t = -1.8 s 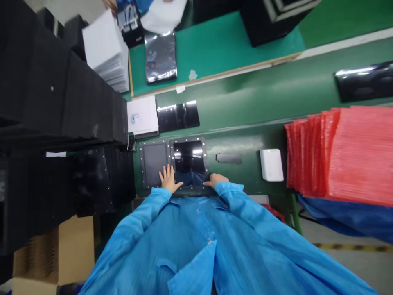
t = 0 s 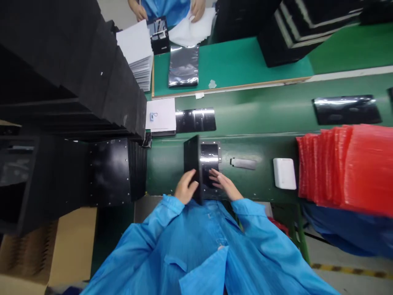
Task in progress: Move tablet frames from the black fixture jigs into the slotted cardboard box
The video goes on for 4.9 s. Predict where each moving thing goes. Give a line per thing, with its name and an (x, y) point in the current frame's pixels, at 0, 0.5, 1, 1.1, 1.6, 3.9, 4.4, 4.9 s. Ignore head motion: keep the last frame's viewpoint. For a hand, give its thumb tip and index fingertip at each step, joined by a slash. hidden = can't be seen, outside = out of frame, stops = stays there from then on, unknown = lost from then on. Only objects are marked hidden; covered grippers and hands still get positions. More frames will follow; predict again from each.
black hinged fixture jig: (111, 170) (111, 170) (138, 174) (162, 175) (209, 169) (189, 166) stops
tablet frame with black screen: hidden hidden hidden hidden hidden outside (11, 183) (14, 179)
left hand: (193, 183)/(192, 170) (182, 188)/(177, 176) (127, 179)/(126, 173) (153, 180)/(153, 174) (210, 172)/(203, 162) outside (39, 187)/(27, 187) (158, 204)/(159, 201)
right hand: (213, 176)/(209, 171) (231, 167)/(226, 169) (152, 164)/(154, 158) (177, 162)/(179, 158) (234, 165)/(239, 155) unknown

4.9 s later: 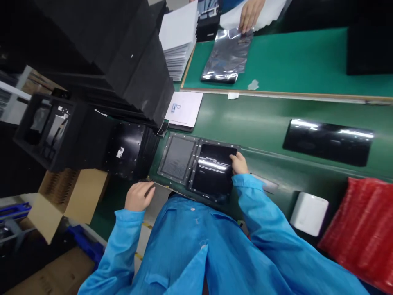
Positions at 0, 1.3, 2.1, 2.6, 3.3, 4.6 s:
black hinged fixture jig: (195, 165) (195, 165) (195, 165) (191, 165) (214, 175) (204, 171)
left hand: (151, 186)/(154, 184) (205, 141)/(202, 137) (201, 196)/(209, 194) (172, 154)/(168, 148) (207, 204)/(209, 189) (122, 147)/(112, 143)

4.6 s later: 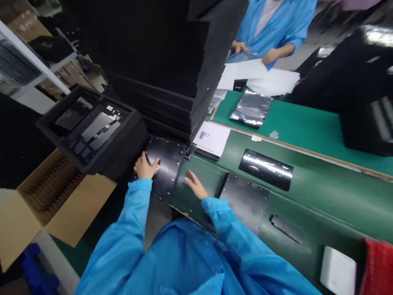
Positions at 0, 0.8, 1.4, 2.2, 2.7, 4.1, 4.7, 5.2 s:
black hinged fixture jig with white sticker: (163, 167) (237, 206) (230, 199) (224, 198) (218, 196) stops
tablet frame with black screen: hidden hidden hidden (247, 207) (201, 183) (73, 107) stops
tablet frame with black screen: (266, 169) (266, 169) (266, 169) (266, 169) (266, 169) hidden (229, 205) (232, 204)
left hand: (154, 159)/(142, 152) (255, 222)/(248, 201) (264, 238)/(252, 203) (220, 198)/(210, 177) (210, 205)/(203, 199) (76, 108)/(58, 105) (197, 218)/(200, 215) (218, 216)/(215, 199)
right hand: (187, 177)/(187, 170) (284, 222)/(292, 214) (272, 227)/(264, 218) (260, 210)/(254, 212) (300, 174)/(283, 179) unknown

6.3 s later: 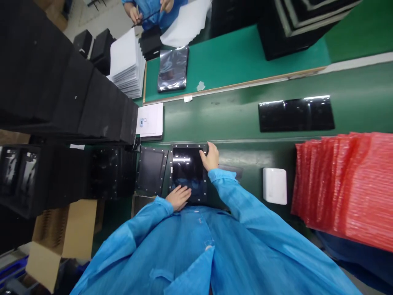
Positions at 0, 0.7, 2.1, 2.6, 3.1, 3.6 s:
black hinged fixture jig with white sticker: (171, 173) (170, 172) (183, 171) (183, 171) (183, 171) hidden
black hinged fixture jig: (103, 173) (103, 173) (103, 173) (114, 180) (158, 183) (189, 172)
left hand: (186, 196)/(192, 189) (154, 174)/(153, 167) (159, 189)/(161, 185) (109, 183)/(103, 179) (147, 175)/(149, 170) (187, 173)/(184, 164)
right hand: (200, 151)/(204, 143) (184, 171)/(183, 163) (203, 174)/(211, 185) (131, 181)/(137, 179) (169, 183)/(176, 180) (223, 173)/(228, 163)

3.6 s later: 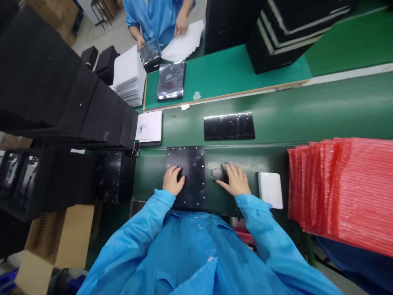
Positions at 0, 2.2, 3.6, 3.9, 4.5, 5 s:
black hinged fixture jig: (185, 176) (169, 178) stops
tablet frame with black screen: (229, 126) (203, 128) (193, 181) (189, 175) stops
right hand: (219, 178)/(224, 168) (200, 131)/(203, 134) (201, 171)/(202, 167) (192, 171)/(194, 167) (196, 191)/(205, 180) (197, 153)/(198, 149)

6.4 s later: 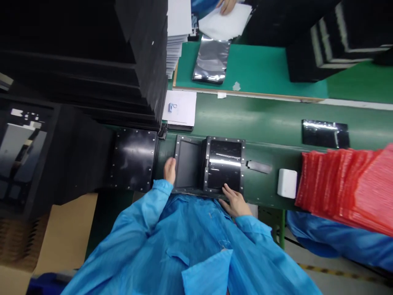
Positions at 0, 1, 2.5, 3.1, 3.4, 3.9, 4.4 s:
black hinged fixture jig: (206, 166) (223, 172) (223, 172) (223, 172) hidden hidden hidden
tablet frame with black screen: (18, 152) hidden (38, 151) (31, 147) outside outside hidden
left hand: (177, 162)/(176, 160) (235, 205)/(227, 195) outside outside outside outside outside
right hand: (220, 197)/(218, 189) (253, 171)/(249, 177) (36, 192)/(22, 176) (33, 189)/(11, 173) outside unknown

